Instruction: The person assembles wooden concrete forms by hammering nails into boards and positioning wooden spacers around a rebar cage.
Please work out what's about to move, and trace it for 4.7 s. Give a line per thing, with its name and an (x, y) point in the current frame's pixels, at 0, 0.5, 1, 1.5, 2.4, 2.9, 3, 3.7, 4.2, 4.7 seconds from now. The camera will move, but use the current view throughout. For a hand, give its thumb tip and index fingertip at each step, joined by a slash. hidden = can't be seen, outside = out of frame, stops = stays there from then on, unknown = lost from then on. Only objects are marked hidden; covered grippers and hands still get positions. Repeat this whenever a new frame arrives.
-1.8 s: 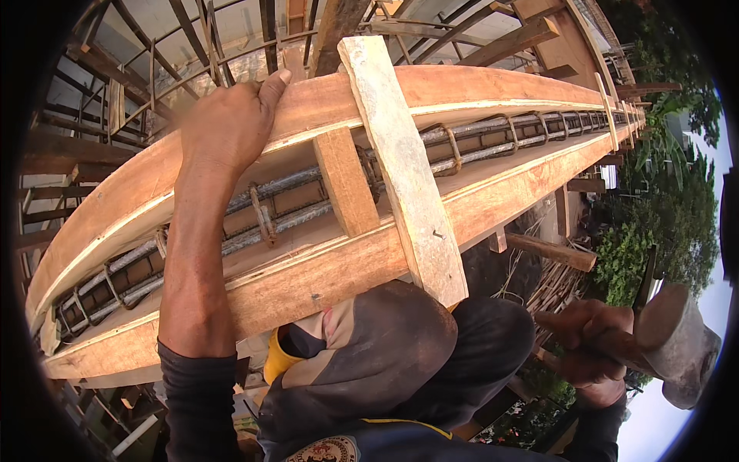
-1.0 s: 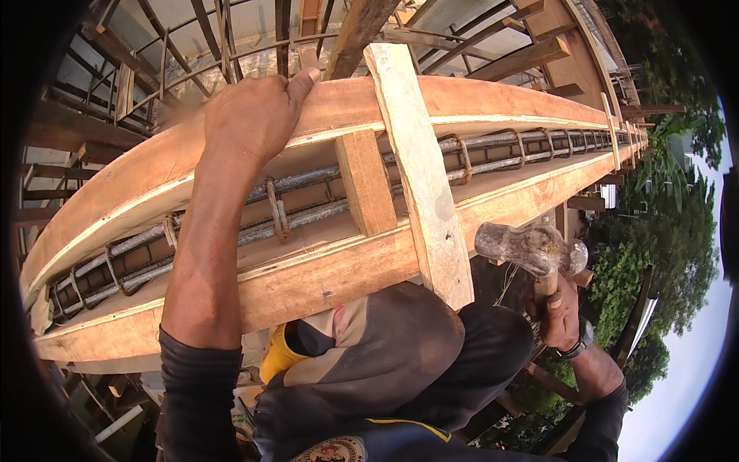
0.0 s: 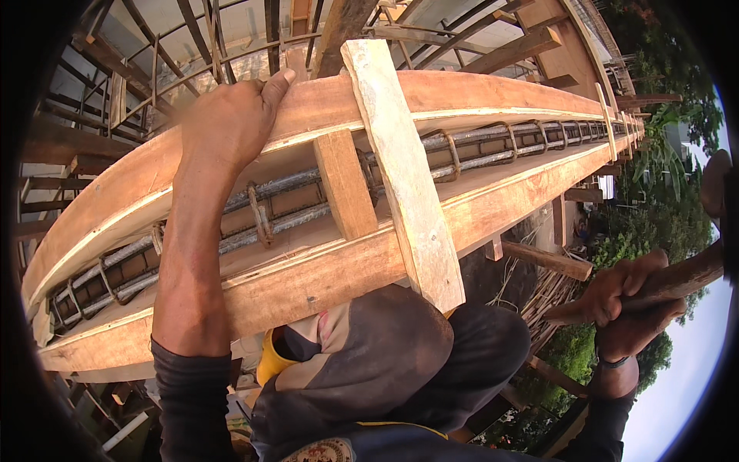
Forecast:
ball-peen hammer with wooden handle: (681, 277) (505, 258) (512, 160) (502, 174) stops
short wooden spacer block: (345, 185) (345, 185) (345, 185) (343, 183) (460, 174) (423, 201) (439, 188) (302, 96) (118, 160) (149, 127)
left hand: (290, 73)/(253, 108) (293, 84)/(256, 118) (296, 85)/(262, 114) (302, 92)/(273, 115) (285, 95)/(257, 112) (266, 99)/(236, 124) (264, 106)/(234, 131) (299, 159)/(283, 150) (327, 136)/(317, 125) (84, 360)/(75, 372)
right hand: (602, 291)/(565, 283) (518, 275)/(513, 271) (513, 181)/(524, 181) (354, 207)/(402, 185) (460, 191)/(472, 182) (448, 219)/(448, 208) (461, 205)/(464, 195) (287, 122)/(315, 59) (98, 183)/(117, 128) (126, 153)/(150, 113)

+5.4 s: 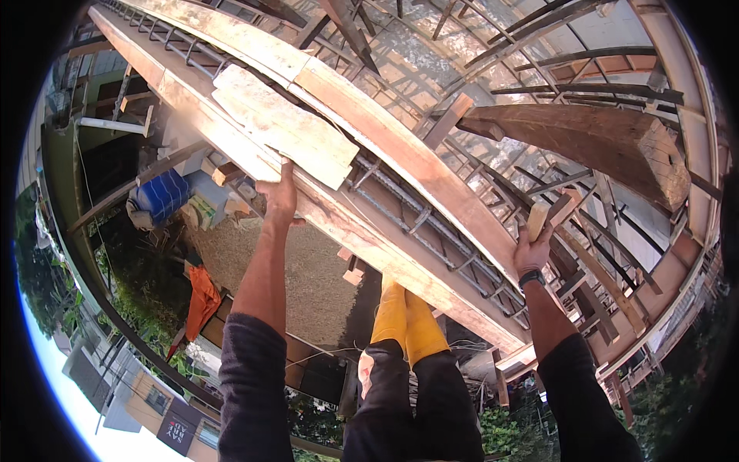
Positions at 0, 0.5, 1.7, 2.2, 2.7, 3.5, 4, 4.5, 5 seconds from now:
ball-peen hammer with wooden handle: (543, 353) (543, 353) (542, 363) (533, 352) (400, 158) (408, 162) (413, 172) (406, 176) (413, 174)
short wooden spacer block: (537, 221) (525, 218) (440, 243) stops
long smooth wooden slat: (289, 120) (289, 120) (289, 120) (289, 120) (289, 120) (289, 120) (289, 120) (287, 133) (195, 102)
left hand: (290, 157)/(261, 184) (267, 156)/(274, 175) (277, 143)/(276, 162) (284, 152)/(256, 178) (302, 160)/(271, 185) (314, 173)/(284, 198) (272, 101)/(234, 94) (247, 106)/(225, 89) (108, 119)/(120, 117)
right hand: (522, 224)/(545, 217) (516, 222)/(538, 219) (545, 360)/(544, 359) (531, 353)/(533, 350) (409, 183)/(416, 153) (395, 175)/(420, 133) (401, 179)/(425, 138) (392, 181)/(418, 139) (400, 180)/(425, 139)

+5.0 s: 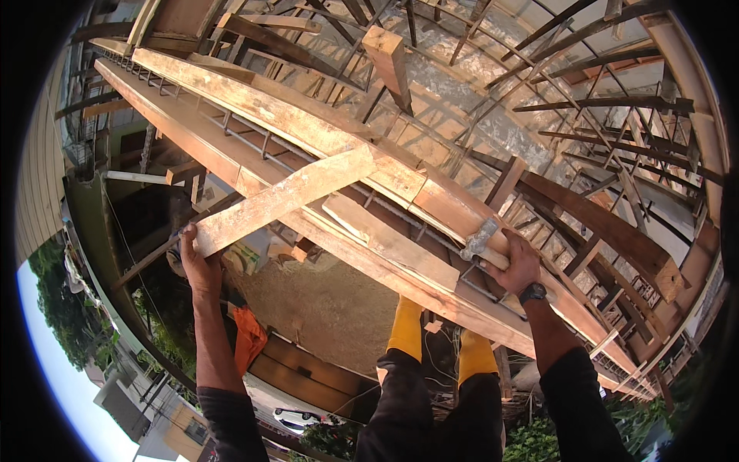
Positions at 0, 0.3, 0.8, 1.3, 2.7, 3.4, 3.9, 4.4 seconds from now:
long smooth wooden slat: (283, 199) (281, 140) (272, 147) stops
rough cement-stained wooden slat: (390, 241) (390, 241) (386, 246) (396, 230) (387, 226) (396, 219) (386, 222) (331, 234)
left hand: (189, 226)/(200, 219) (242, 199)/(244, 200) (383, 264)/(387, 228) (365, 254)/(355, 252) (360, 301)/(317, 277) (364, 290)/(345, 273) (333, 287)/(337, 280) (218, 270)/(238, 240)

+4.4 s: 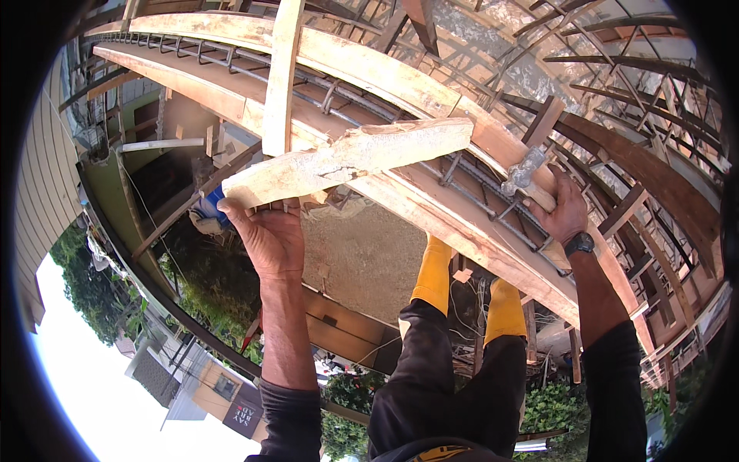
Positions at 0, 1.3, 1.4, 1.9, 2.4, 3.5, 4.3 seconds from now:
rough cement-stained wooden slat: (350, 159) (422, 162) (423, 163) (417, 161) (419, 162) (418, 161) (420, 156)
left hand: (214, 208)/(243, 175) (429, 194)/(399, 154) (429, 193)/(400, 152) (423, 190)/(395, 151) (424, 191)/(397, 151) (420, 225)/(367, 188) (406, 217)/(379, 182)

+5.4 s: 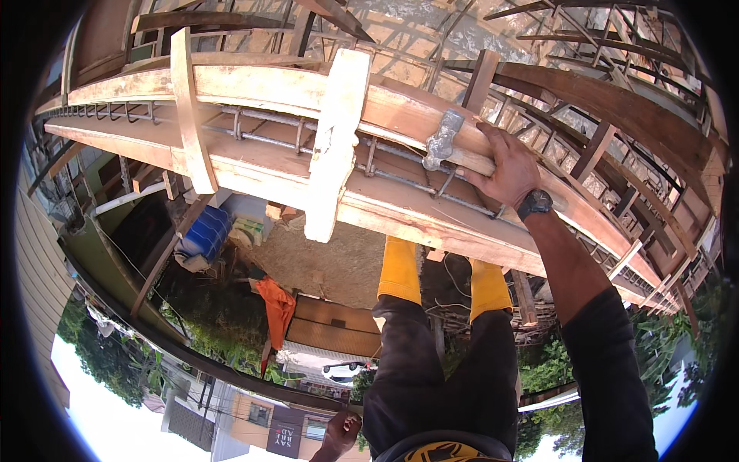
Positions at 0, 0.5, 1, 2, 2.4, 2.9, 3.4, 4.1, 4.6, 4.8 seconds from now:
ball-peen hammer with wooden handle: (470, 159) (472, 161) (475, 162) (474, 157) (467, 153) (470, 154) (469, 155) (482, 162) (429, 144) (403, 127)
left hand: (360, 421)/(359, 419) (368, 414)/(367, 413) (352, 410)/(352, 406) (362, 415)/(360, 413) (310, 321)/(306, 321) (339, 107)/(334, 102) (343, 98)/(340, 97) (349, 99)/(345, 92) (355, 102)/(345, 101) (359, 101)/(348, 102)
right hand: (468, 171)/(480, 124) (466, 172)/(481, 124) (470, 173)/(483, 127) (468, 169)/(484, 123) (465, 167)/(480, 120) (464, 167)/(483, 121) (462, 168)/(482, 122) (496, 184)/(515, 164) (435, 191)/(447, 168) (426, 171)/(443, 154)

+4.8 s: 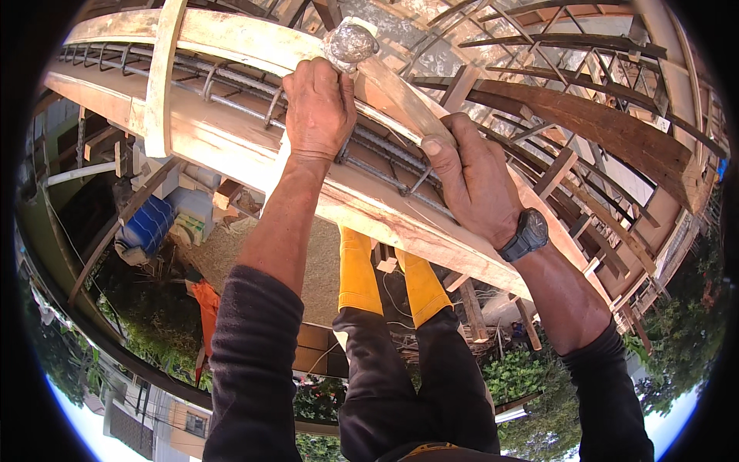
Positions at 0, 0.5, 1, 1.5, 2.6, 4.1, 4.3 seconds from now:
ball-peen hammer with wooden handle: (404, 99) (426, 115) (450, 126) (404, 101) (500, 106) (451, 174) (445, 174)
left hand: (349, 76)/(338, 74) (349, 76)/(335, 76) (315, 69)/(308, 60) (324, 69)/(312, 68) (323, 70)/(313, 69) (314, 253)/(307, 238) (305, 338)/(298, 332)
right hand: (427, 145)/(438, 137) (430, 150)/(441, 142) (463, 158)/(461, 170) (424, 151)/(435, 139) (448, 135)/(443, 125) (453, 191)/(466, 141) (450, 190)/(462, 140)

